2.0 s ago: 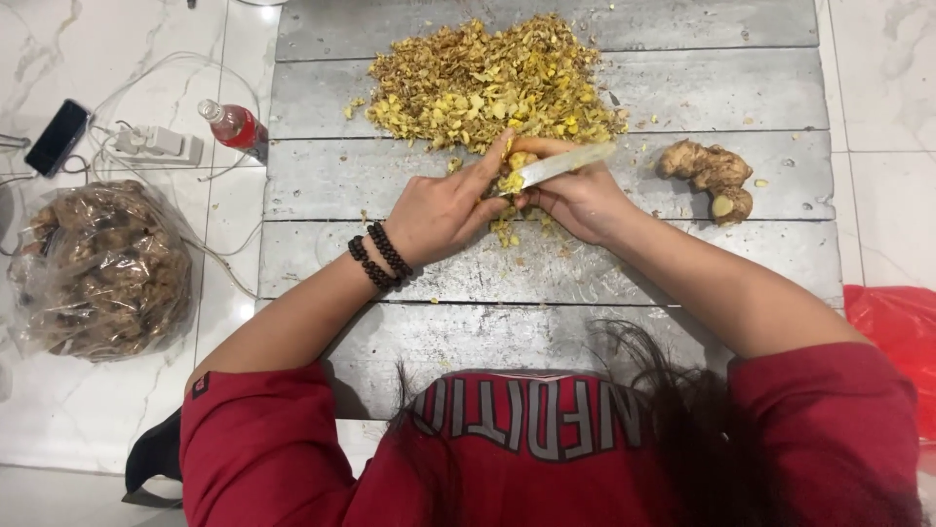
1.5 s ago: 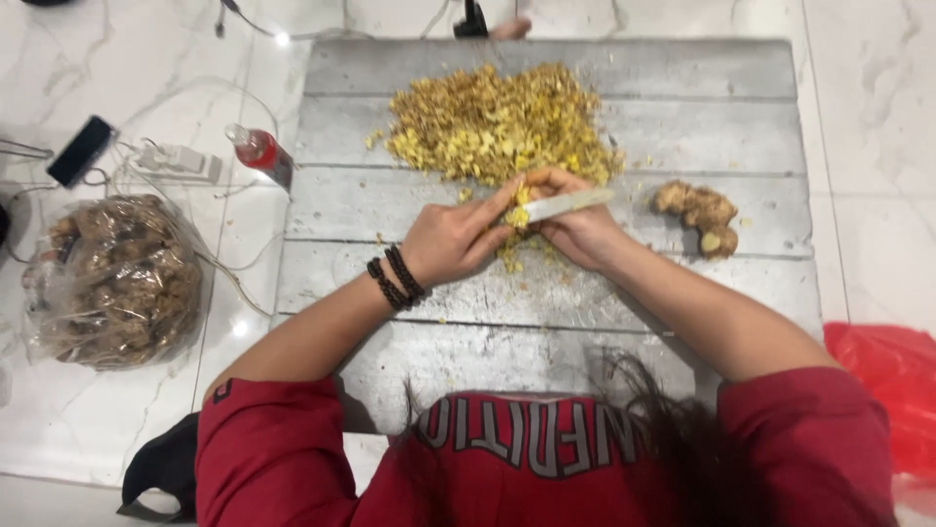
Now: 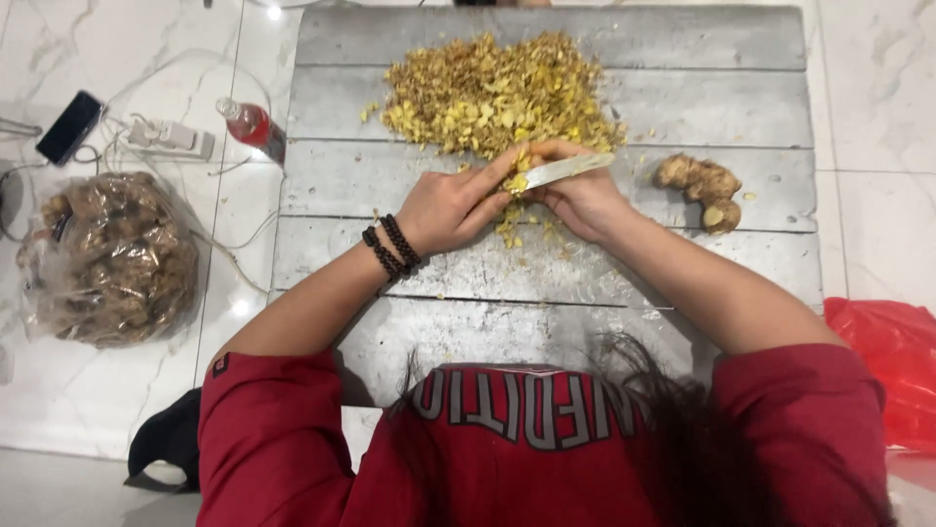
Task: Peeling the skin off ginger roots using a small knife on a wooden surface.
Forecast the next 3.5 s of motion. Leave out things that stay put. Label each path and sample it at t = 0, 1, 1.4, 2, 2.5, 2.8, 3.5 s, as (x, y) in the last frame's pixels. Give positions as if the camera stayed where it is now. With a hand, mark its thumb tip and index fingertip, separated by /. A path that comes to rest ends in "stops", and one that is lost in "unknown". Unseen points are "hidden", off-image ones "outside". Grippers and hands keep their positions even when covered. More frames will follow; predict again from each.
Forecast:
right hand: (535, 166)/(535, 151) (538, 177)/(536, 158) (535, 186)/(533, 161) (535, 175)/(536, 156) (538, 174)/(537, 154) (536, 167)/(533, 159) (532, 180)/(532, 157)

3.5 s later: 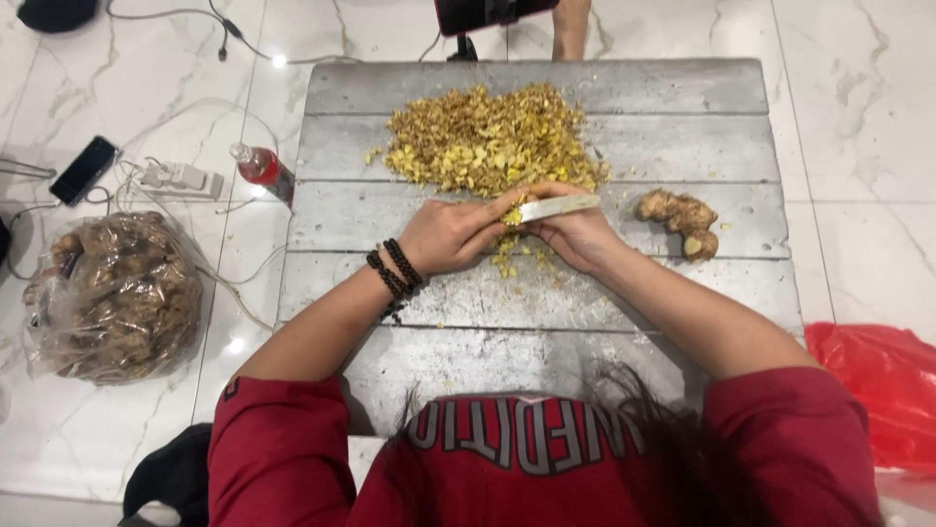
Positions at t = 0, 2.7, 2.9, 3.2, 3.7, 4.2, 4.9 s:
small knife: (534, 211) hidden (473, 29) (512, 167) (518, 221) (524, 222) (526, 221)
small peeled ginger piece: (524, 202) (500, 222) (501, 218) (501, 213) (505, 206) stops
right hand: (526, 210)/(525, 188) (509, 219)/(500, 208) (510, 218)/(500, 206) (510, 212)/(501, 200) (515, 205)/(510, 200) (515, 199)/(513, 193) (517, 198)/(515, 193)

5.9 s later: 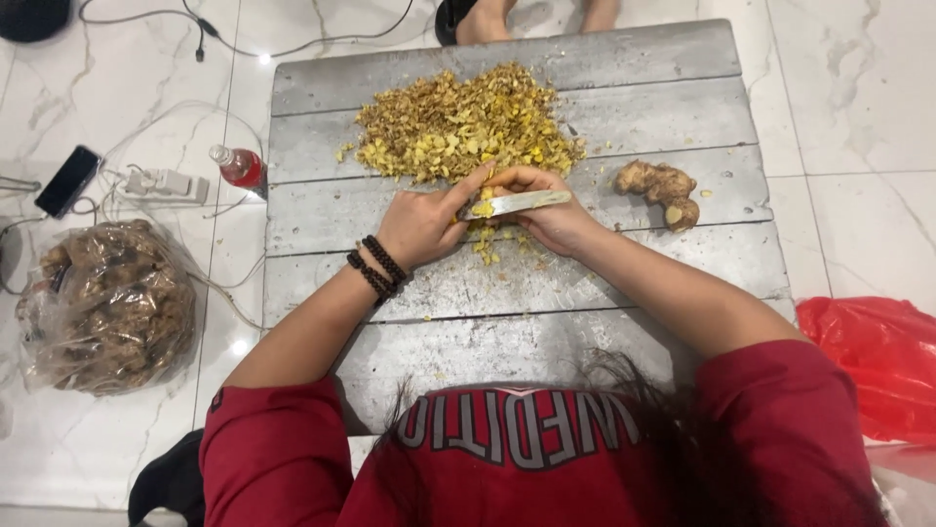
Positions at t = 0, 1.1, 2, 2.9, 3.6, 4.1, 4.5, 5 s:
small knife: (503, 205) (506, 184) (510, 196) (508, 185) (510, 178) (513, 191) stops
small peeled ginger piece: (487, 192) (493, 175) stops
right hand: (499, 189)/(489, 181) (504, 188)/(499, 166) (505, 176)/(503, 166) (504, 185)/(503, 162) (508, 186)/(505, 162) stops

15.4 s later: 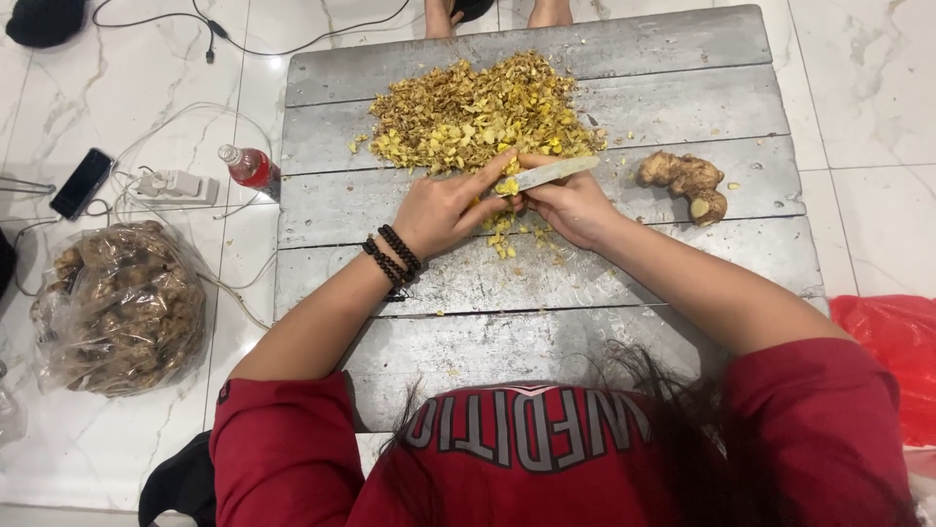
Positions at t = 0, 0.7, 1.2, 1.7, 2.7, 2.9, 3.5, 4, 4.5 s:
right hand: (523, 185)/(521, 150) (523, 182)/(514, 156) (520, 184)/(513, 167) (520, 183)/(513, 163) (516, 182)/(511, 163) (516, 182)/(512, 164) (517, 180)/(509, 170) (518, 188)/(516, 148) (517, 184)/(514, 154)

